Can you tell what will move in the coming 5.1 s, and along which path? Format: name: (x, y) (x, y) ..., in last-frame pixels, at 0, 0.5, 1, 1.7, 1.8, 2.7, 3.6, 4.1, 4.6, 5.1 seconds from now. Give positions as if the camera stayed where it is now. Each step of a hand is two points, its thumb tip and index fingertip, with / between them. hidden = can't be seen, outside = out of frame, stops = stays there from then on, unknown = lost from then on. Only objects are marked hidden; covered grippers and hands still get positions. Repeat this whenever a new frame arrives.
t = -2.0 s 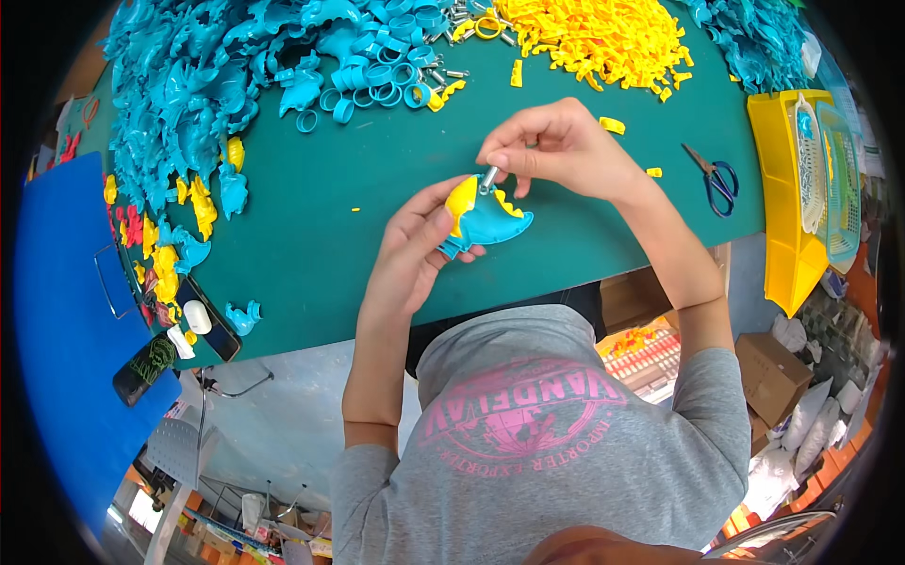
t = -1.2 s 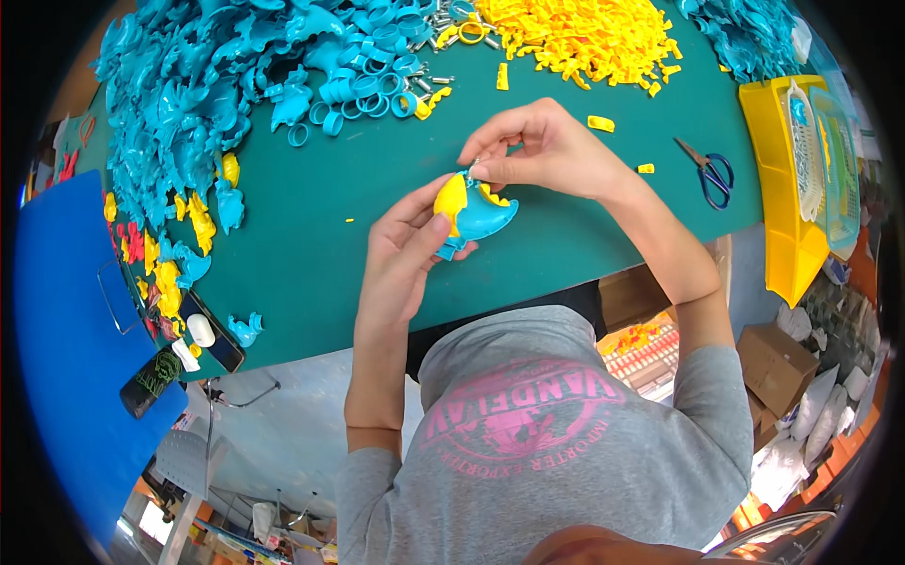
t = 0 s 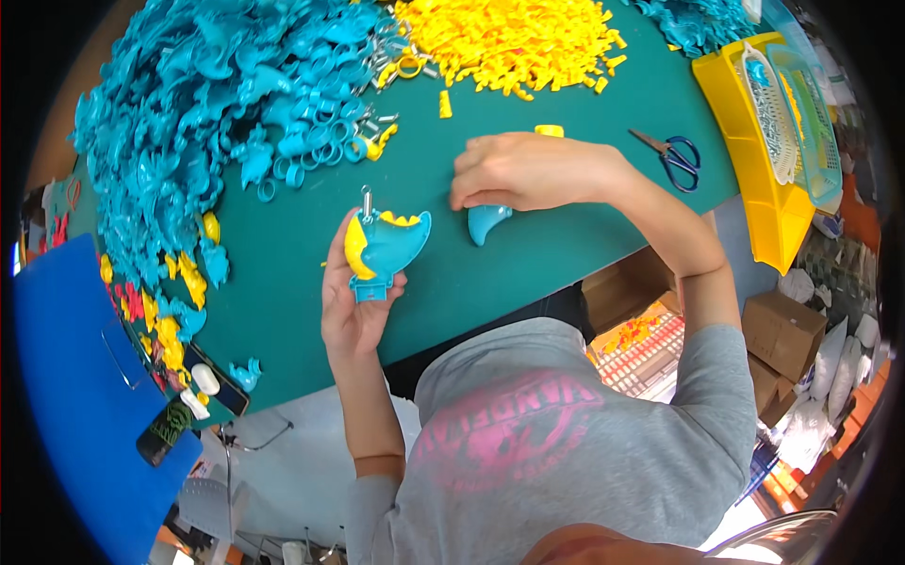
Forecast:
blue toy dinosaur half with yellow belly and spikes: (385, 247) (366, 260) (387, 249) (433, 260) (432, 259) (443, 267) (516, 167) (439, 231) (411, 249) (431, 271)
small metal spring: (366, 203) (342, 222) (365, 213) (425, 210) (424, 209) (426, 266) (560, 156) (474, 209) (428, 231) hidden
blue toy dinosaur shell half: (486, 219) (463, 230) (468, 215) (464, 260) (463, 258) (449, 247) (511, 147) (436, 210) (405, 230) (427, 257)
blue plastic ring: hidden hidden hidden hidden hidden hidden (396, 176) (407, 250) (392, 263) hidden
left hand: (336, 288)/(350, 214) (330, 305)/(335, 235) (392, 292)/(357, 227) (462, 307)/(415, 227) (457, 300)/(400, 224) (450, 288)/(418, 243) (413, 195)/(398, 184) (419, 258)/(386, 218) (416, 270)/(360, 216) (312, 261)/(283, 243)
right hand: (483, 216)/(473, 208) (500, 250)/(464, 235) (480, 260)/(449, 204) (476, 321)/(440, 228) (467, 313)/(437, 228) (451, 292)/(431, 239) (511, 196)/(510, 133) (447, 263)/(425, 201) (420, 283)/(393, 226) (444, 298)/(410, 251)

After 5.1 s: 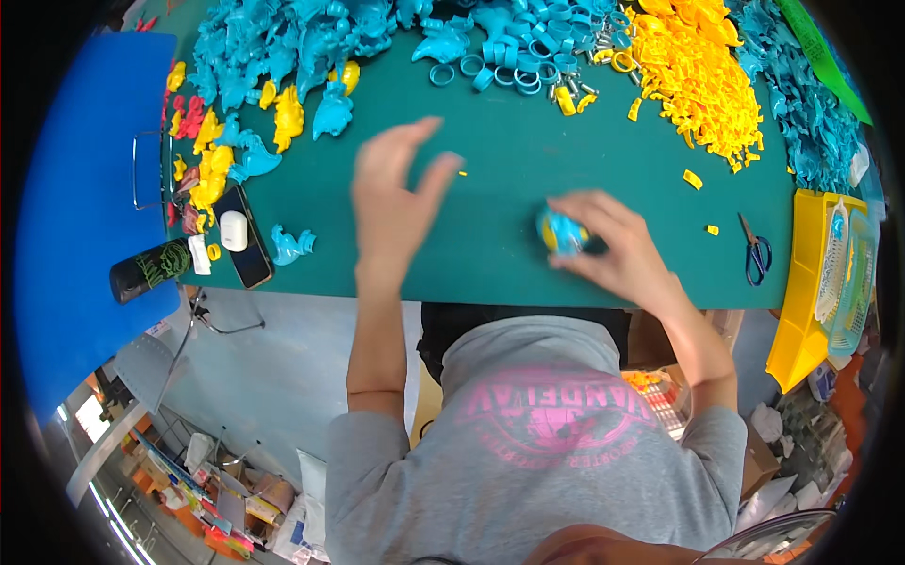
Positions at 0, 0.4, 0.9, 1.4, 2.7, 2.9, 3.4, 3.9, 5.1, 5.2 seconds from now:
blue toy dinosaur shell half: (332, 113) (363, 113) (539, 157) (568, 177) (563, 177) (570, 177) stops
yellow spike strip: hidden hidden (699, 174) (632, 146) (572, 149) (575, 153) (579, 159) stops
long yellow plastic piece: (288, 117) (288, 117) (288, 117) (288, 117) (288, 117) (288, 117) (287, 106) (163, 148) (178, 122) (178, 127)
left hand: (452, 162)/(433, 128) (362, 144)/(358, 133) (491, 155)/(496, 134) (535, 179)/(541, 155) (539, 169)/(533, 154) (556, 170)/(547, 155) (305, 110)/(281, 101) (159, 153)/(153, 146) (193, 127)/(185, 115) (189, 137)/(181, 126)
right hand: (559, 263)/(556, 205) (609, 334)/(618, 319) (670, 166)/(673, 160) (633, 169)/(636, 163) (580, 171)/(581, 160) (589, 167)/(588, 159) (633, 151)/(630, 142) (632, 158)/(631, 150) (637, 167)/(637, 157) (637, 166)/(637, 156)

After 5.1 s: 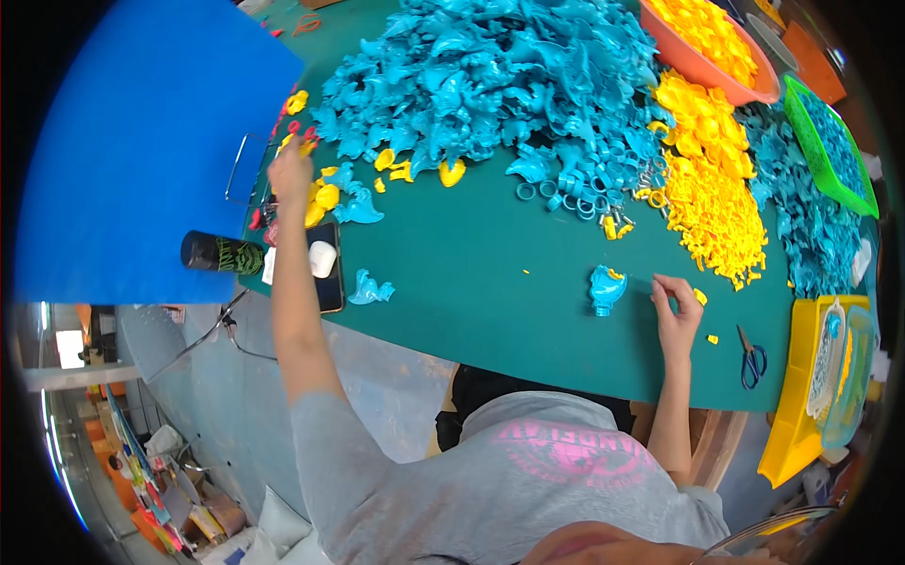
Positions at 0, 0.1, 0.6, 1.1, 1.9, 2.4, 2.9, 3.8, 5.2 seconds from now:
blue toy dinosaur shell half: (607, 288) (607, 288) (607, 288) (607, 288) (607, 288) (599, 289) (597, 293) (597, 284) (616, 304)
yellow spike strip: (615, 274) (615, 274) (615, 274) (615, 274) (615, 274) (609, 276) (611, 299) (612, 305) (628, 295)
yellow belly plate: (451, 172) (451, 172) (451, 172) (451, 172) (476, 227) (651, 293) (613, 261) (602, 274) (611, 306)
left hand: (306, 156)/(302, 141) (299, 162)/(295, 149) (376, 535)/outside (264, 537)/outside (464, 220)/(460, 214) (588, 320)/(576, 296) (571, 273)/(566, 266) (593, 322)/(597, 311) (587, 300)/(587, 277)
right hand: (657, 285)/(658, 278) (657, 284)/(659, 277) (635, 289)/(636, 280) (657, 303)/(658, 295) (634, 321)/(634, 310) (658, 294)/(661, 290) (620, 264)/(623, 256) (614, 285)/(618, 280) (634, 294)/(636, 270)

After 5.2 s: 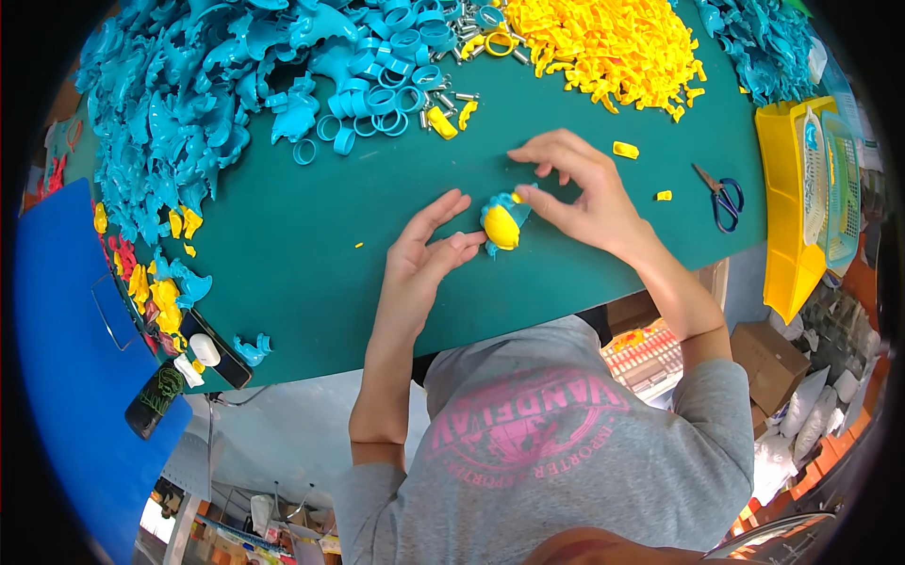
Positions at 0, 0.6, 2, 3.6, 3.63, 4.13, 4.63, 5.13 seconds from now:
blue toy dinosaur shell half: (506, 219) (467, 219) (504, 249) (428, 235) (419, 239) (404, 247) (452, 242) (493, 265)
yellow spike strip: (518, 198) (476, 193) (524, 233) (434, 202) (422, 206) (408, 214) (453, 205) (476, 221)
yellow belly plate: (499, 226) (432, 211) (474, 229) (390, 237) (381, 242) (372, 249) (437, 240) (509, 258)
small metal spring: (465, 96) (471, 95) (507, 205) (393, 184) (382, 189) (372, 200) (426, 194) (506, 204)
blue toy dinosaur shell half: hidden hidden hidden (498, 210) (502, 208) (526, 177) (529, 191) (541, 269)
left hand: (462, 233)/(454, 192) (438, 233)/(437, 186) (459, 240)/(476, 205) (381, 292)/(372, 196) (377, 295)/(367, 200) (365, 304)/(358, 209) (451, 283)/(406, 205) (516, 306)/(485, 219)
right hand: (525, 193)/(512, 161) (493, 115)/(490, 103) (513, 204)/(502, 197) (499, 182)/(491, 168) (502, 179)/(493, 166) (558, 207)/(517, 172) (542, 233)/(510, 169) (534, 313)/(524, 230)

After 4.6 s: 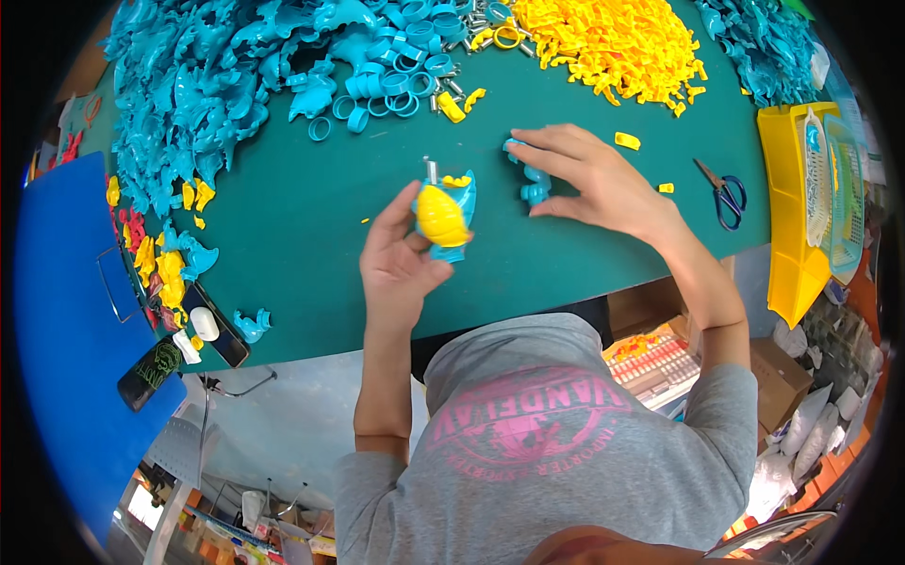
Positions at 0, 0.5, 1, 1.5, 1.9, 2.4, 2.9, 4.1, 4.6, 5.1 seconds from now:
blue toy dinosaur shell half: (454, 216) (493, 236) (501, 238) (513, 245) (518, 233) (591, 173) (564, 191) hidden hidden hidden
yellow spike strip: (457, 181) (478, 195) (501, 211) (525, 228) (530, 223) hidden hidden hidden hidden hidden
yellow belly plate: (440, 216) (509, 233) (517, 232) (482, 244) (480, 242) (594, 163) (558, 183) hidden hidden hidden
small metal spring: (431, 171) (507, 179) (511, 177) (497, 235) (506, 235) (638, 163) (601, 177) hidden hidden hidden
blue toy dinosaur shell half: (532, 175) (540, 242) (543, 238) (520, 214) (512, 212) (592, 148) (565, 165) hidden hidden hidden
blue plastic ring: hidden hidden hidden hidden hidden (424, 111) (481, 210) hidden hidden hidden
blue toy dinosaur shell half: hidden hidden hidden hidden hidden hidden hidden hidden (402, 124) (485, 212)
left hand: (452, 257)/(412, 183) (515, 284)/(487, 195) (520, 285)/(486, 190) (517, 262)/(496, 214) (514, 252)/(499, 221) (428, 129)/(420, 117) (495, 223)/(484, 180) (340, 29)/(346, 3) (374, 106)/(371, 89) (468, 216)/(458, 182)
right hand: (544, 217)/(513, 152) (533, 290)/(524, 200) (539, 269)/(528, 203) (503, 269)/(506, 210) (507, 268)/(499, 202) (585, 186)/(593, 133) (554, 206)/(559, 150) (600, 289)/(609, 270) (610, 229)/(612, 224) (563, 73)/(555, 66)

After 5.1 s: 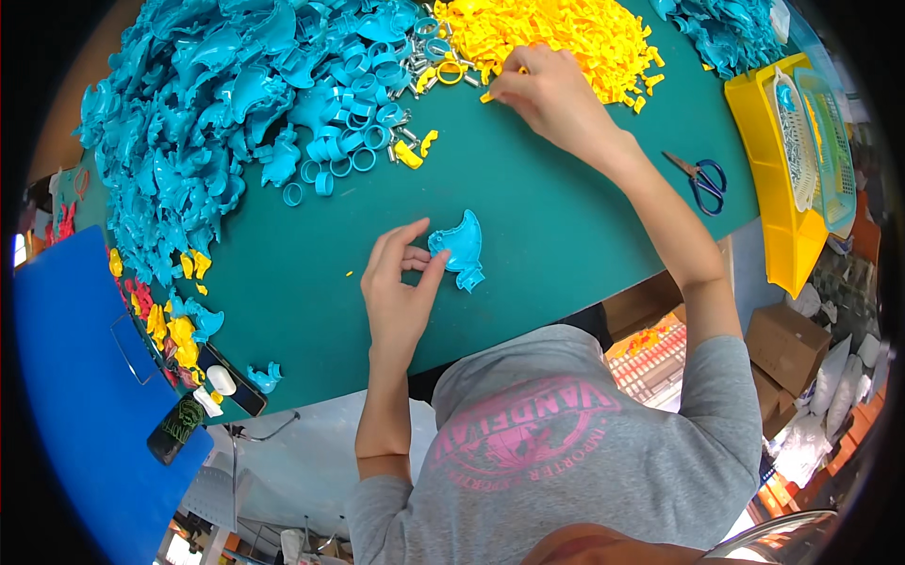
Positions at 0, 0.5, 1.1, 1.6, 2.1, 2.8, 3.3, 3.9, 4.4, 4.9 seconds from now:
blue toy dinosaur shell half: (460, 247) (461, 247) (465, 253) (465, 259) (467, 259) (474, 255) stops
yellow spike strip: hidden hidden (467, 125) (466, 231) (467, 229) (488, 235) (496, 254) stops
yellow belly plate: hidden hidden hidden hidden hidden hidden hidden outside (482, 144) (492, 146)
left hand: (445, 253)/(429, 223) (443, 246)/(429, 220) (438, 246)/(431, 232) (443, 243)/(438, 235) (444, 244)/(438, 234) (463, 291)/(439, 269) (441, 270)/(430, 258) (440, 266)/(435, 260) stops
right hand: (514, 93)/(505, 88) (485, 108)/(490, 98) (482, 134)/(482, 127) (487, 237)/(485, 232) (488, 236)/(487, 232) (461, 80)/(462, 73) (446, 42)/(451, 34) outside (513, 164)/(516, 158) (501, 126)/(479, 127)

